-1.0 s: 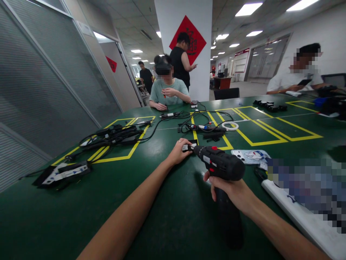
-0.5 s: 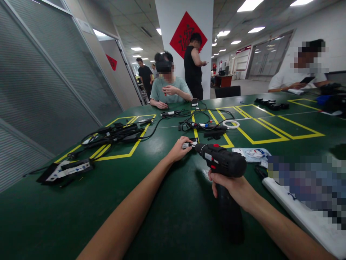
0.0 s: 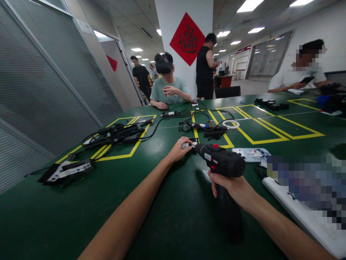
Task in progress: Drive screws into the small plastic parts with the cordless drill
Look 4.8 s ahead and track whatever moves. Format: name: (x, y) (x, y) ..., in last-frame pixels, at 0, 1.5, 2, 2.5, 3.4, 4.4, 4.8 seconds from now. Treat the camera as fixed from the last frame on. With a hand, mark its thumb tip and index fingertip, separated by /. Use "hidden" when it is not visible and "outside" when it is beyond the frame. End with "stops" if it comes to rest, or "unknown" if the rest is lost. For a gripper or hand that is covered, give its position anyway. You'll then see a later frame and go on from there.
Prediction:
right hand: (210, 174)/(208, 180) (212, 174)/(209, 177) (212, 174)/(209, 178) (212, 175)/(209, 179) (215, 179)/(211, 178) (214, 180)/(210, 181) (211, 181)/(209, 182)

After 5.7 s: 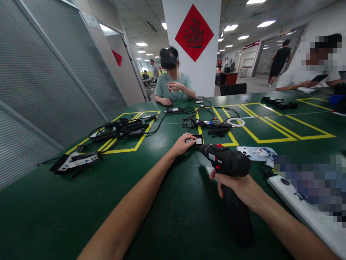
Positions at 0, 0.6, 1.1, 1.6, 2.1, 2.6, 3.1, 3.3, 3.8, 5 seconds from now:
right hand: (216, 175)/(213, 179) (215, 176)/(210, 175) (213, 173)/(210, 170) (214, 174)/(210, 163) (215, 174)/(210, 166) (215, 174)/(209, 165) (215, 174)/(211, 166) (216, 173)/(211, 163) (215, 172)/(211, 166) (214, 172)/(211, 163)

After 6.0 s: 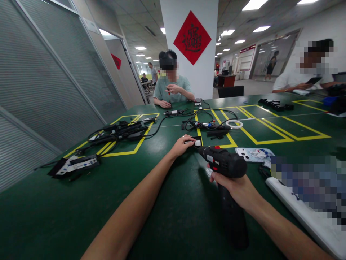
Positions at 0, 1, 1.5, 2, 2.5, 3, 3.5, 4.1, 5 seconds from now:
black cordless drill: (227, 173) (227, 173) (227, 173) (226, 173) (226, 173) (226, 173) (227, 173) (227, 174) (201, 193)
left hand: (193, 143)/(196, 141) (193, 143)/(197, 141) (193, 143)/(197, 141) (193, 143)/(197, 141) (193, 143)/(196, 141) (194, 143)/(197, 141) (193, 143)/(196, 141) (194, 144)/(197, 142) (195, 150)/(196, 141)
right hand: (213, 174)/(211, 173) (213, 173)/(211, 172) (214, 174)/(211, 171) (214, 173)/(211, 171) (213, 173)/(210, 166) (214, 173)/(211, 167) (213, 173)/(211, 167) (213, 176)/(210, 166) (190, 211)/(198, 170)

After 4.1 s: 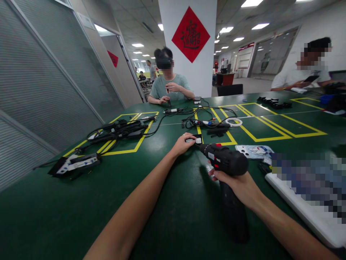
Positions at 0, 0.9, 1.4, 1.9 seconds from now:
black cordless drill: (228, 170) (203, 189) (206, 197) (206, 197)
right hand: (215, 171)/(212, 162) (193, 206)/(200, 167) unknown

